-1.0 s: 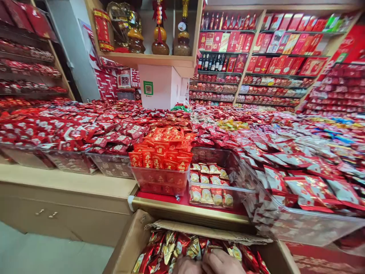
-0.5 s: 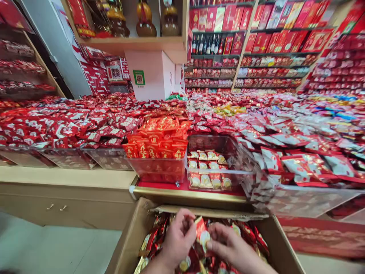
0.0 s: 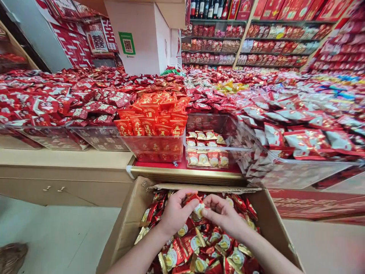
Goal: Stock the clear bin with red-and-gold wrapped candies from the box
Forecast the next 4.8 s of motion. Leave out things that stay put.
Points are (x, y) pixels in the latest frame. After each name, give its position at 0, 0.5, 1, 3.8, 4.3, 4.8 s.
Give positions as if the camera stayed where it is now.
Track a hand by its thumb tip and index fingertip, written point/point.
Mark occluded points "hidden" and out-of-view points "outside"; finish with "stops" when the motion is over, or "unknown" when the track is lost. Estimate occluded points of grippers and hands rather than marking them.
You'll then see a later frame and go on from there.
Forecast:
red-and-gold wrapped candy: (197, 207) (197, 207) (230, 135) hidden hidden hidden
left hand: (198, 203)/(198, 196) (198, 199)/(194, 192) (190, 193)/(195, 196) unknown
right hand: (203, 212)/(207, 212) (200, 219)/(199, 207) (229, 143)/(229, 146) (203, 135)/(206, 134) (192, 138)/(193, 136) (186, 138)/(187, 135)

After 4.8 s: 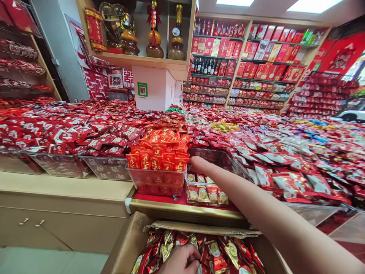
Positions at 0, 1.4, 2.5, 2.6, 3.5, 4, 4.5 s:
red-and-gold wrapped candy: hidden hidden (214, 256) (212, 255) (210, 246) (226, 241) (193, 170)
left hand: (196, 264)/(201, 262) outside (210, 250)/(205, 265) (206, 245)/(204, 261) (210, 255)/(202, 270) (212, 265)/outside (206, 257)/(205, 273)
right hand: (189, 169)/(189, 166) outside/(200, 270) (214, 236)/(212, 234) (213, 241)/(211, 235) (225, 255)/(214, 247) (230, 237)/(230, 224) (194, 177)/(193, 177)

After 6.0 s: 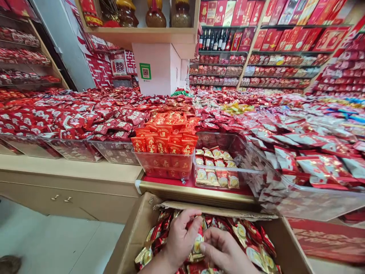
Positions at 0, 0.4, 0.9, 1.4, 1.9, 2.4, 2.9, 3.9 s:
red-and-gold wrapped candy: (197, 237) (209, 218) (227, 217) (213, 154) (214, 152) (214, 153) (217, 151) (217, 151)
left hand: (199, 217)/(201, 212) (211, 224)/(201, 203) (203, 228)/(206, 211) (209, 234)/(212, 226) (209, 237)/(214, 231) (208, 242)/(214, 239) (207, 257)/(216, 235) (221, 253)/(219, 222)
right hand: (199, 244)/(205, 246) (214, 225)/(212, 231) (237, 218)/(231, 214) (215, 166)/(212, 164) (211, 168)/(213, 164) (212, 165)/(213, 164) (213, 253)/(210, 244) (220, 238)/(210, 225)

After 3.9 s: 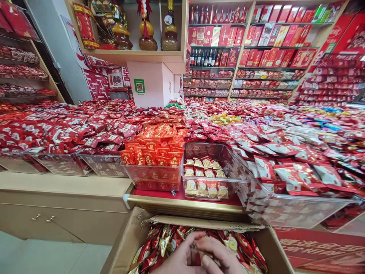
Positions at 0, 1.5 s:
left hand: outside/(208, 238) (207, 259)/(206, 248)
right hand: (208, 256)/(198, 242) (216, 179)/(212, 178)

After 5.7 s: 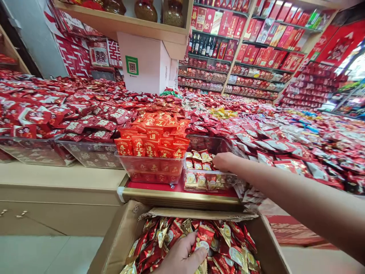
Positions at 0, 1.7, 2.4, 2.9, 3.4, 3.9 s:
red-and-gold wrapped candy: (204, 241) (201, 246) stops
left hand: (207, 249)/(212, 244) (204, 250)/(204, 254) (204, 250)/(199, 258) (201, 249)/(196, 256) (201, 252)/(199, 256) (199, 252)/(198, 252)

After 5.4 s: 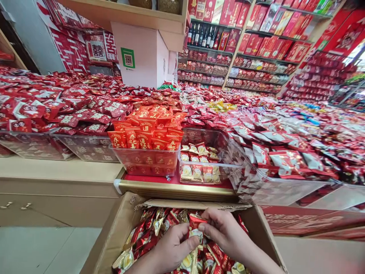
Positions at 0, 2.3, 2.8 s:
red-and-gold wrapped candy: (196, 229) (208, 150) hidden
left hand: (200, 239)/(201, 241) (195, 230)/(194, 235) (194, 230)/(192, 241)
right hand: (199, 224)/(203, 230) (207, 155)/(205, 145) (198, 196)/(193, 189)

